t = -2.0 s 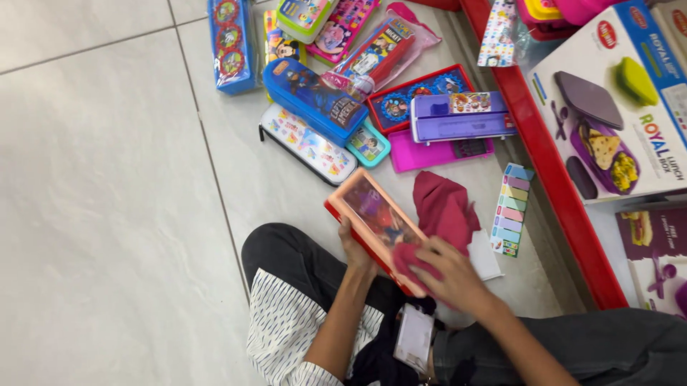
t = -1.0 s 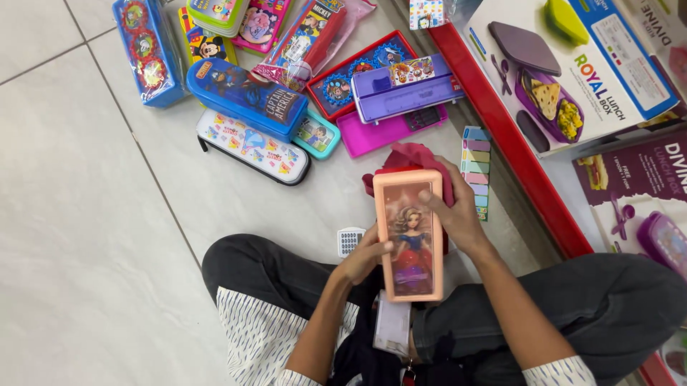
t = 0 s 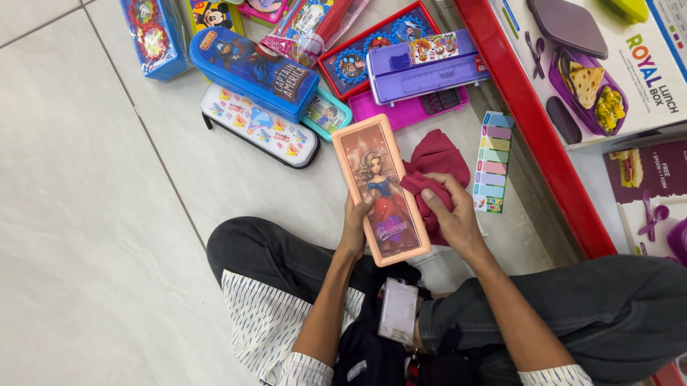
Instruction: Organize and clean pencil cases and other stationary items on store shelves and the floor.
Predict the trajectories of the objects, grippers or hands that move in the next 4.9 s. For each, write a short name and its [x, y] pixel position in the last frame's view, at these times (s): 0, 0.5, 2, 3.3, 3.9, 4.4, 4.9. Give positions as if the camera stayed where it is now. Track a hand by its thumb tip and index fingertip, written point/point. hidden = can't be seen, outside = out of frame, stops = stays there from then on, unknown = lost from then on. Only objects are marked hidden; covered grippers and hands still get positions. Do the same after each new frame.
peach and red princess pencil case: [381, 191] [377, 189] [410, 201] [403, 192] [393, 197] [385, 195] [375, 191]
maroon cleaning cloth: [436, 180] [432, 177] [446, 164] [439, 181] [442, 183] [442, 197] [438, 202]
left hand: [370, 197]/[372, 178] [347, 189]/[372, 183] [417, 220]/[394, 167] [399, 213]/[377, 173] [398, 211]/[374, 167] [367, 186]/[360, 168] [355, 188]/[351, 171]
right hand: [424, 192]/[423, 177] [421, 191]/[418, 191] [440, 158]/[453, 154] [371, 182]/[380, 181] [416, 153]/[429, 149] [383, 226]/[379, 212] [379, 241]/[371, 230]

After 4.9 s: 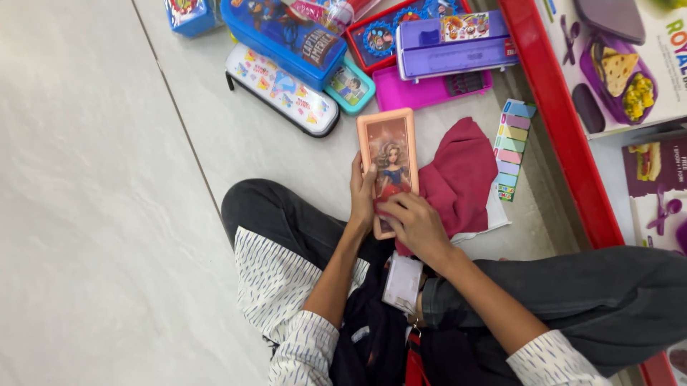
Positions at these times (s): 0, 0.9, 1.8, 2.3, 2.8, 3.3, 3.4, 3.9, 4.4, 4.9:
peach and red princess pencil case: [390, 172] [421, 170] [391, 154] [411, 162] [420, 178] [408, 168] [404, 170] [387, 164] [394, 166] [405, 169]
maroon cleaning cloth: [455, 184] [468, 184] [460, 179] [466, 171] [471, 170] [465, 173] [462, 173] [458, 171] [464, 177] [464, 176]
left hand: [371, 166]/[367, 149] [393, 178]/[400, 159] [373, 172]/[400, 173] [384, 175]/[410, 176] [391, 187]/[407, 157] [384, 171]/[391, 150] [382, 169]/[390, 150] [368, 166]/[376, 147] [380, 169]/[375, 149] [380, 175]/[385, 148]
right hand: [391, 218]/[385, 206] [411, 199]/[413, 185] [396, 234]/[382, 227] [429, 205]/[436, 194] [420, 205]/[412, 190] [407, 216]/[405, 203] [403, 228]/[400, 213] [421, 201]/[421, 181] [403, 230]/[402, 216] [395, 235]/[397, 222]

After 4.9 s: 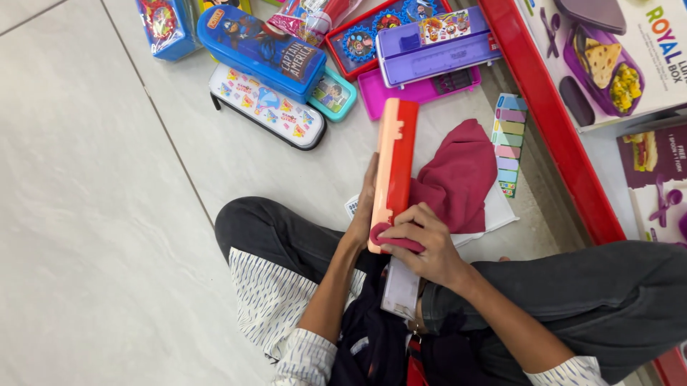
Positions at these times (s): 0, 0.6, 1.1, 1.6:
peach and red princess pencil case: [394, 175] [409, 196] [414, 200] [416, 207]
maroon cleaning cloth: [453, 181] [460, 179] [469, 178] [471, 169]
left hand: [368, 184]/[373, 154] [405, 223]/[395, 160] [420, 230]/[402, 161] [419, 236]/[408, 164]
right hand: [386, 246]/[386, 233] [408, 211]/[412, 200] [417, 208]/[423, 197] [431, 194]/[438, 182]

